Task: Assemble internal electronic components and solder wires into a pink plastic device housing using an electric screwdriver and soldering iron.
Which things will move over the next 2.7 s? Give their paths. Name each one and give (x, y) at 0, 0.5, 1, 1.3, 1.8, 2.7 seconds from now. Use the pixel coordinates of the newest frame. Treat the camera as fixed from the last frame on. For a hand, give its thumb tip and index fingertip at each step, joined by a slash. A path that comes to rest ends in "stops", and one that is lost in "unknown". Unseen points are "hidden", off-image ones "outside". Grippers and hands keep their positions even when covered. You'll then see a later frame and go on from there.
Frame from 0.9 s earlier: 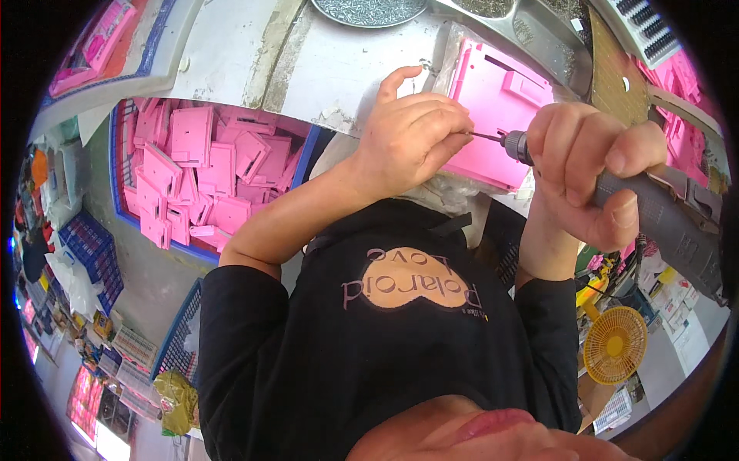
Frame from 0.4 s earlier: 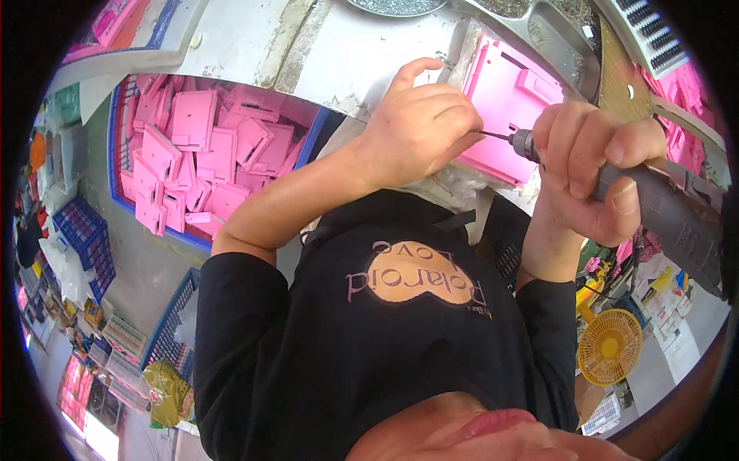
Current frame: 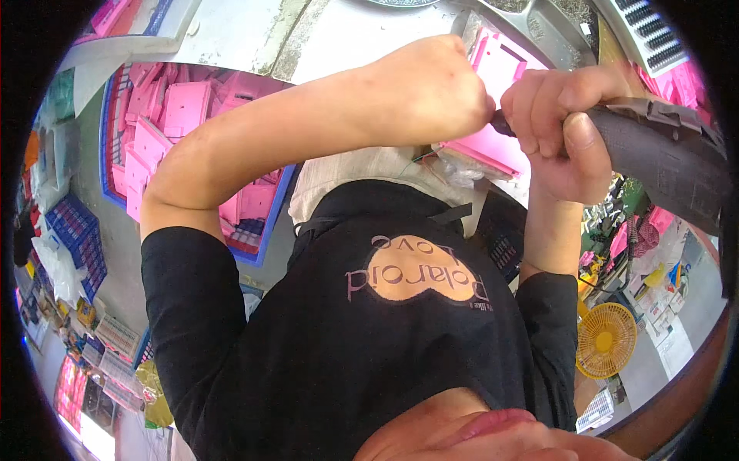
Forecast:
gray electric screwdriver: (633, 150) (596, 134) (625, 210) (619, 217) (557, 243) (651, 183)
left hand: (461, 115)/(461, 105) (430, 108)/(404, 108) (450, 127)/(456, 121) (447, 135)/(471, 123) (452, 140)/(492, 117) (489, 130)/(520, 125)
right hand: (582, 133)/(566, 97) (492, 96)/(508, 98) (577, 197)/(584, 153) (566, 198)/(569, 162) (467, 192)/(490, 182) (622, 152)/(618, 141)

